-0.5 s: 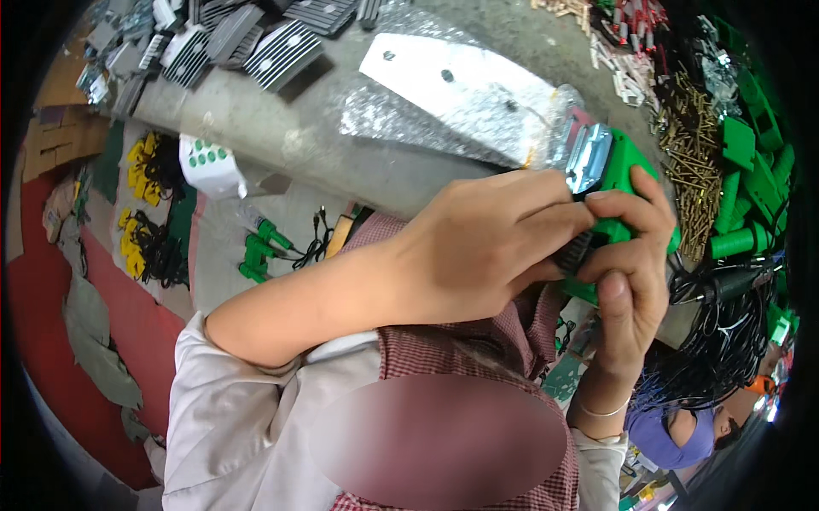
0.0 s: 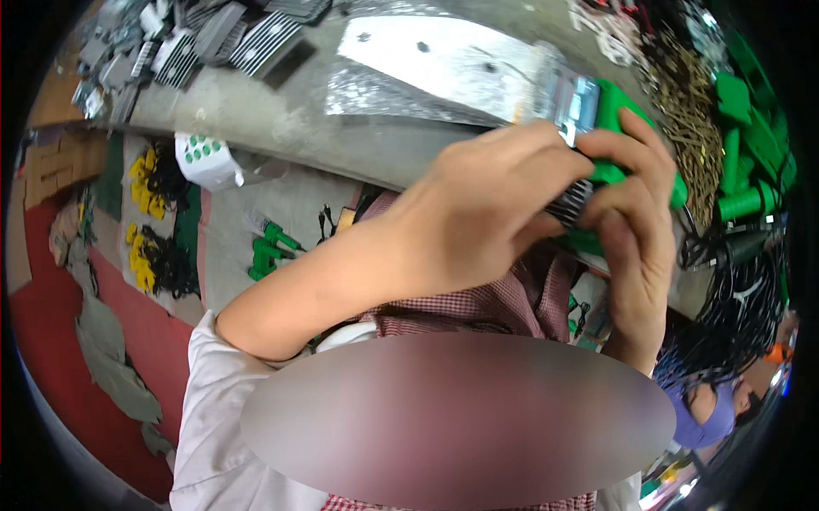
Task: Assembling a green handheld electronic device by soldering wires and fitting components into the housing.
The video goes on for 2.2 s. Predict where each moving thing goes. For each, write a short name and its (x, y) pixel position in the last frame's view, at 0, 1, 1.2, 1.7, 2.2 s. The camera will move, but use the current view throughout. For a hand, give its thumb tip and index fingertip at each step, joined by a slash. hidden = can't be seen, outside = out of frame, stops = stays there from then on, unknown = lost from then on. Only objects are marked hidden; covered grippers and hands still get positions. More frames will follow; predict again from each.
green handheld device with metal plate and black cord: (614, 130) (608, 127) (603, 122) (613, 138) (586, 133)
left hand: (548, 229)/(582, 184) (538, 246)/(590, 147) (535, 242)/(587, 149) (521, 258)/(576, 173) (517, 255)/(597, 177)
right hand: (599, 217)/(593, 217) (592, 246)/(577, 228) (584, 250)/(569, 227) (638, 215)/(658, 170) (641, 208)/(647, 162)

